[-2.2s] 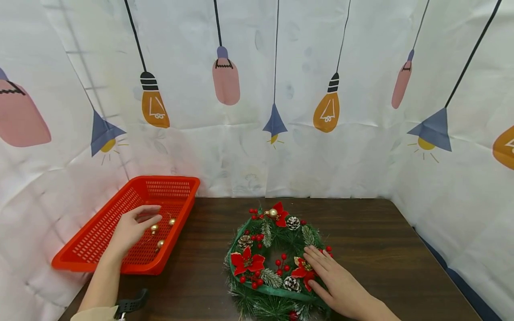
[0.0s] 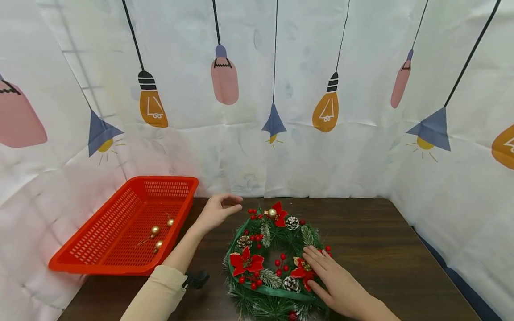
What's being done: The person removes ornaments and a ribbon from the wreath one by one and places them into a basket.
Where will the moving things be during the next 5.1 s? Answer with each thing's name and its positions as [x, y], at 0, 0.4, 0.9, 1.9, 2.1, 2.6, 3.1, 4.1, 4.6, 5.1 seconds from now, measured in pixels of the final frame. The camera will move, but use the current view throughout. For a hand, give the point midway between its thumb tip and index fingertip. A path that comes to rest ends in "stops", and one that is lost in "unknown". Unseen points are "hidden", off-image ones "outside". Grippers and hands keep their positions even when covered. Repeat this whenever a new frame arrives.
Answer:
small gold ball ornament: [272, 213] [272, 213] [272, 213] [272, 214] [271, 213] [270, 207] [264, 201] [255, 201] [249, 200] [240, 198]
left hand: [234, 206] [247, 207] [261, 210] [266, 216] [266, 216] [264, 210] [259, 203] [248, 202] [242, 201] [233, 199]

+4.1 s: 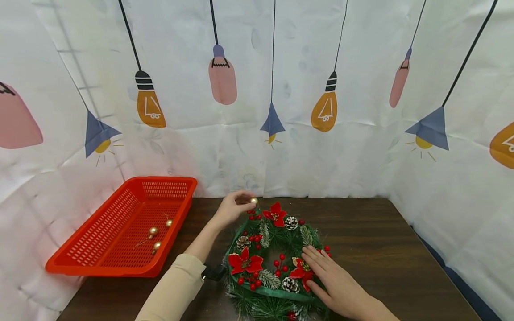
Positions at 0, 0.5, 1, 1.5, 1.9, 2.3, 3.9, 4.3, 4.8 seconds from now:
small gold ball ornament: [254, 202] [247, 201] [239, 198] [224, 198] [210, 201] [193, 203] [154, 248] stops
left hand: [247, 203] [241, 202] [231, 199] [217, 198] [202, 202] [185, 204] [148, 217] [158, 218] [171, 221]

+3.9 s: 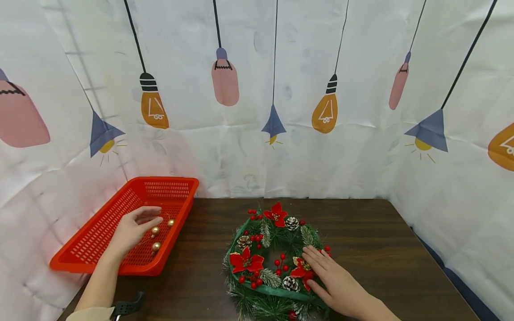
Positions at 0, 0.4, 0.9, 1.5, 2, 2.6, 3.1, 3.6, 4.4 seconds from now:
green ribbon: [239, 280] [239, 280] [239, 280] [239, 280] [239, 280] [239, 280] [239, 280] [237, 277] [234, 269]
left hand: [151, 216] [161, 217] [174, 220] [195, 231] [212, 242] [224, 246] [225, 247] [222, 243] [221, 239]

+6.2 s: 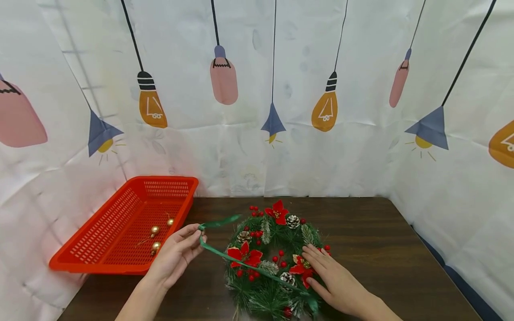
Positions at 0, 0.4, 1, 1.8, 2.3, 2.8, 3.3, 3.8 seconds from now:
green ribbon: [219, 253] [207, 247] [184, 233] [165, 200] [153, 183] [133, 166] [123, 155] [105, 150]
left hand: [193, 232] [174, 224] [144, 203] [119, 163] [101, 138] [90, 121] [79, 105] [55, 96]

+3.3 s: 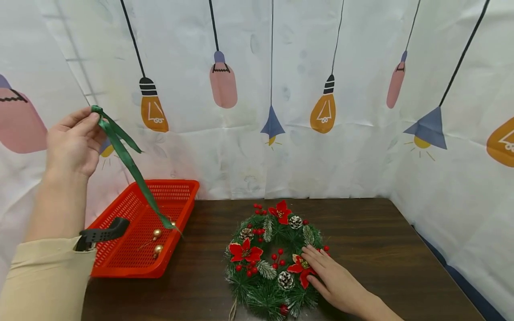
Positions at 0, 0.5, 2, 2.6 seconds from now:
green ribbon: [125, 159] [108, 153] [130, 192] [137, 213]
left hand: [83, 111] [61, 102] [104, 159] [125, 184]

